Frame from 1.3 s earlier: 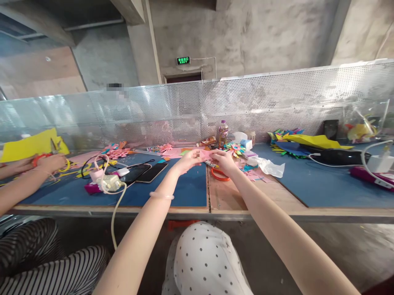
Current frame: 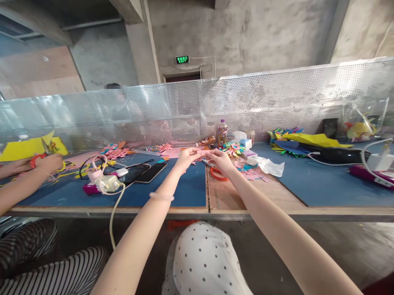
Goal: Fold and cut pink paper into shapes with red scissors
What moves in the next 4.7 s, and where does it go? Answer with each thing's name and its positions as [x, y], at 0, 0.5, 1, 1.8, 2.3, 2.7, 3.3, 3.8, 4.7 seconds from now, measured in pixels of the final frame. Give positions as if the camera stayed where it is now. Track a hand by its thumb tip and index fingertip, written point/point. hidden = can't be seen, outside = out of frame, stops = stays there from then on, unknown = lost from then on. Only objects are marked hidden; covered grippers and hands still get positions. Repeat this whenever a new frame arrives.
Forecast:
right hand: [207, 154]/[205, 154] [207, 155]/[205, 155] [206, 155]/[205, 155] [206, 155]/[205, 156] [204, 157]/[203, 158] [203, 160]/[202, 159] [203, 159]/[204, 162] stops

